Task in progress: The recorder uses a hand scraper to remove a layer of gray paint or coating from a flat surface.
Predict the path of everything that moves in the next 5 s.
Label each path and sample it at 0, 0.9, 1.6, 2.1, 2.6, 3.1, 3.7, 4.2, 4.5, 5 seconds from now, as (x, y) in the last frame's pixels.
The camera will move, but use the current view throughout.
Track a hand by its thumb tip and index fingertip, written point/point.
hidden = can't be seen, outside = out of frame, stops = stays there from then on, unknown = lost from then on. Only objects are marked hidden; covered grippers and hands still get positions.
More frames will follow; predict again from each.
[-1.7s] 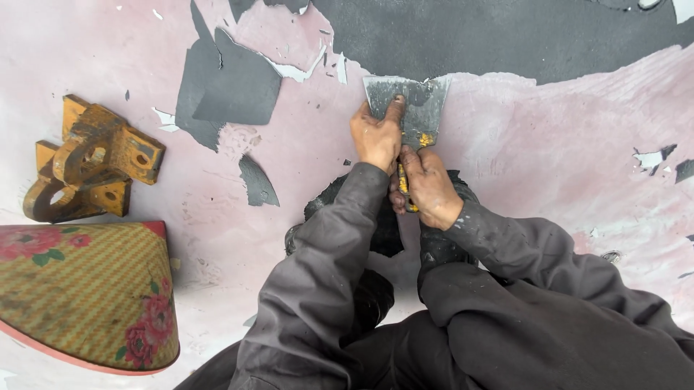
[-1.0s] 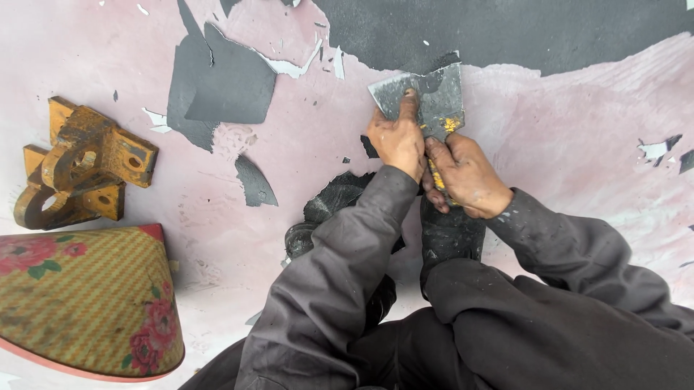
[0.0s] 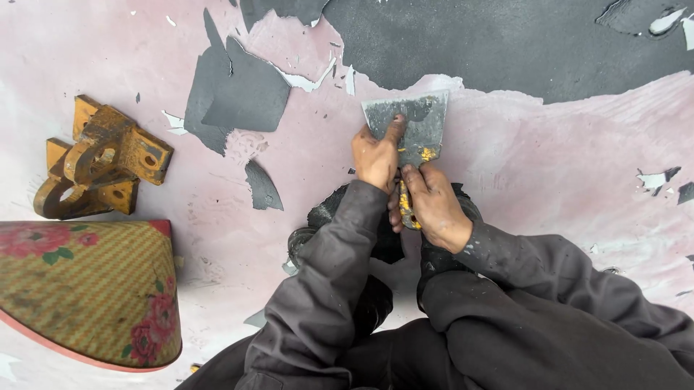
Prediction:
metal scraper with yellow handle: (410, 145) (390, 142) (388, 120) (381, 124) (475, 89) outside (419, 80) (289, 33) (238, 38) (309, 112)
large gray paint sheet: hidden hidden hidden hidden (313, 15) outside outside stops
left hand: (399, 118)/(394, 118) (374, 120)/(371, 118) (368, 104)/(372, 111) (363, 105)/(353, 122) (226, 148)/(226, 143) (219, 182)/(221, 160) (348, 145)/(348, 143) (277, 129)/(305, 153) (206, 85)/(246, 92) (305, 89)/(314, 100)
right hand: (404, 167)/(401, 183) (393, 168)/(385, 183) (376, 141)/(374, 157) (374, 149)/(367, 163) (512, 121)/(500, 116) outside/(245, 10) (453, 85)/(457, 92) (298, 66)/(315, 68) (246, 97)/(259, 89) (291, 130)/(279, 138)

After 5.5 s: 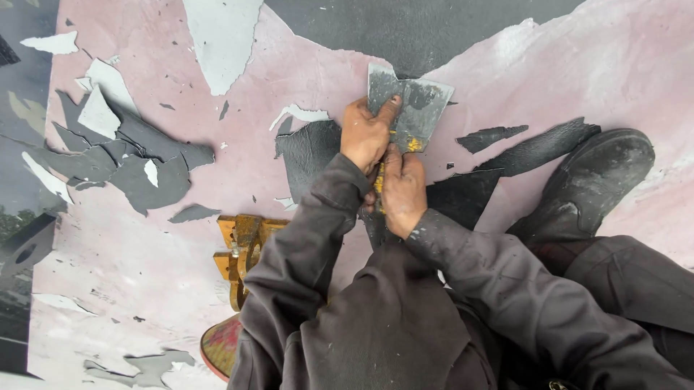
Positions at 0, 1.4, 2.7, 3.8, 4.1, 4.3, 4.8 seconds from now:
metal scraper with yellow handle: (406, 124) (423, 118) (552, 14) (469, 48) (438, 118) (422, 108) (423, 90)
left hand: (398, 99)/(403, 105) (406, 104)/(412, 116) (437, 64)/(441, 81) (450, 96)/(455, 99) (400, 120)/(414, 119) (397, 92)/(409, 95) (398, 66)/(403, 85)
right hand: (391, 147)/(378, 163) (432, 141)/(431, 163) (558, 48)/(531, 79) (482, 77)/(469, 99) (440, 144)/(429, 158) (416, 134)/(404, 151) (411, 112)/(403, 136)

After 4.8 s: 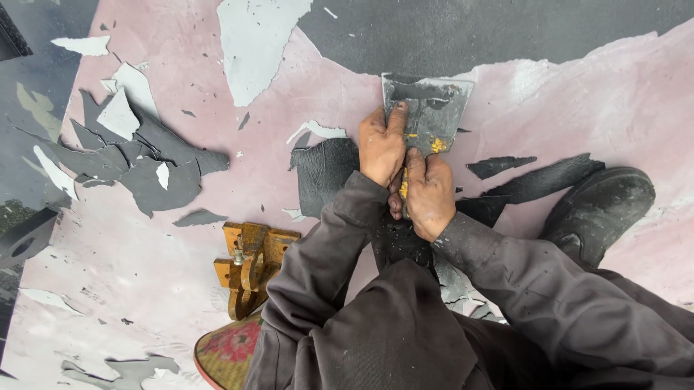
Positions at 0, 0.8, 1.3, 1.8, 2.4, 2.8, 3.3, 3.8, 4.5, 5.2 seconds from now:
metal scraper with yellow handle: (424, 125) (401, 163) (388, 114) (409, 150) (224, 105) (332, 137) outside (322, 144) (292, 92) (214, 51)
large white paint flake: (257, 41) (257, 41) (257, 41) (257, 41) (181, 97) hidden hidden hidden hidden hidden
left hand: (402, 100)/(406, 116) (375, 162)/(383, 152) (375, 112)/(386, 117) (370, 169)/(370, 162) (366, 169)/(352, 161) (363, 167)/(347, 158) (363, 164)/(347, 157) (369, 177)/(353, 167) (353, 168)/(340, 162) (347, 166)/(340, 161)
right hand: (412, 146)/(402, 167) (409, 191)/(406, 205) (405, 145)/(409, 165) (431, 177)/(434, 183) (246, 106)/(279, 118) (352, 144)/(360, 165) outside/(289, 31) (340, 151)/(344, 178) (304, 95)/(317, 120) (254, 41)/(292, 57)

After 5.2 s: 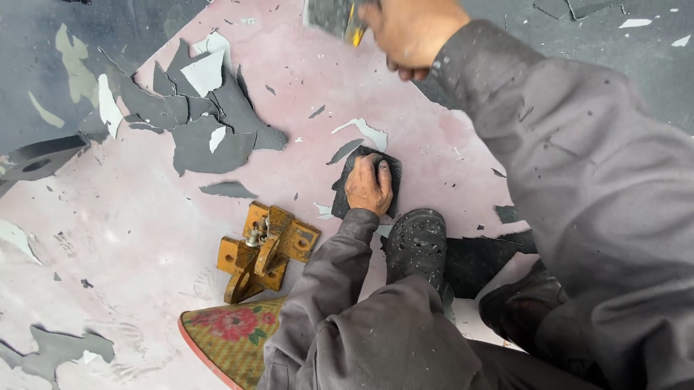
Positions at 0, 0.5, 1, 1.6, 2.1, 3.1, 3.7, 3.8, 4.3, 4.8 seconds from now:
metal scraper with yellow handle: (338, 15) (406, 145) (418, 94) (406, 88) (405, 140) (415, 74) (423, 160) (422, 152) (422, 131) (440, 67)
left hand: (383, 163)/(378, 157) (392, 131)/(389, 141) (401, 80)/(400, 90) (390, 71)/(382, 88) (397, 128)/(394, 135) (394, 74)/(389, 97) (414, 133)/(418, 134) (415, 121)/(417, 126) (429, 98)/(428, 106) (431, 58)/(425, 67)
right hand: (376, 23)/(394, 51) (413, 167)/(404, 186) (428, 115)/(419, 143) (414, 111)/(403, 133) (419, 162)/(413, 185) (426, 104)/(418, 138) (430, 157)/(430, 153) (433, 154)/(431, 152) (432, 136)/(430, 140) (474, 62)/(477, 66)

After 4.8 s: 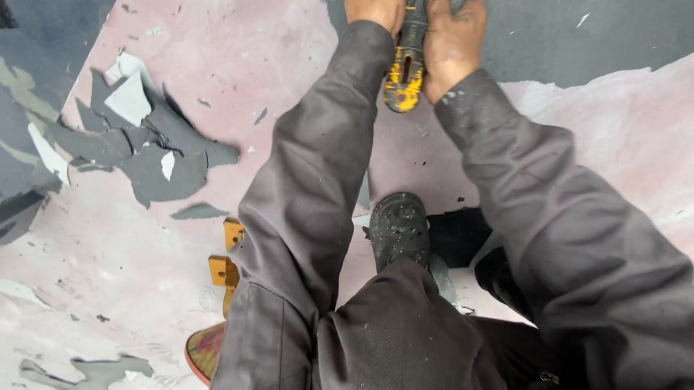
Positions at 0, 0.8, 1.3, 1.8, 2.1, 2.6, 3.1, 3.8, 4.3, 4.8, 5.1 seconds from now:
metal scraper with yellow handle: (412, 22) outside outside outside outside outside outside outside (634, 146) (634, 141) (635, 132)
left hand: (403, 11)/(399, 23) (556, 228)/(544, 224) outside/(638, 193) (672, 147)/(640, 147) (679, 111)/(644, 122) outside/(665, 138) outside (662, 146)/(645, 145) (609, 131)/(596, 132) (619, 115)/(606, 121) (619, 110)/(604, 114)
right hand: (444, 9)/(450, 13) outside outside outside outside outside outside outside (646, 167)/(647, 160) (631, 161)/(635, 150) (631, 154)/(641, 147)

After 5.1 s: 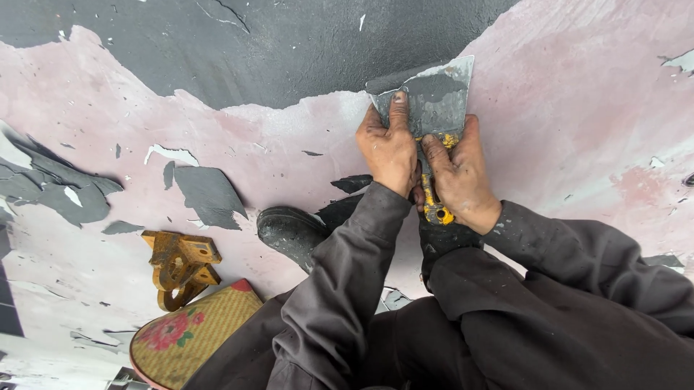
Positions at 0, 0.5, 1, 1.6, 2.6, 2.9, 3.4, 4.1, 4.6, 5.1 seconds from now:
metal scraper with yellow handle: (429, 115) (433, 120) (422, 115) (418, 107) (383, 150) (376, 160) (390, 137) (391, 130) (402, 129) (420, 119)
small gray-and-white paint strip: (395, 80) (402, 81) (427, 74) (416, 63) (344, 129) (189, 131) (147, 127) stops
left hand: (398, 97)/(401, 97) (405, 96)/(406, 99) (403, 81)/(405, 97) (390, 75)/(397, 85) (359, 138)/(314, 100) (231, 144)/(203, 134) (367, 141)/(379, 137) (353, 132)/(372, 132) (369, 113)/(383, 119) (382, 94)/(400, 101)
right hand: (427, 142)/(441, 129) (429, 141)/(443, 127) (416, 137)/(438, 124) (419, 130)/(433, 109) (393, 170)/(392, 140) (384, 183)/(388, 160) (390, 158)/(403, 137) (398, 149)/(406, 127) (400, 154)/(410, 130) (416, 141)/(429, 116)

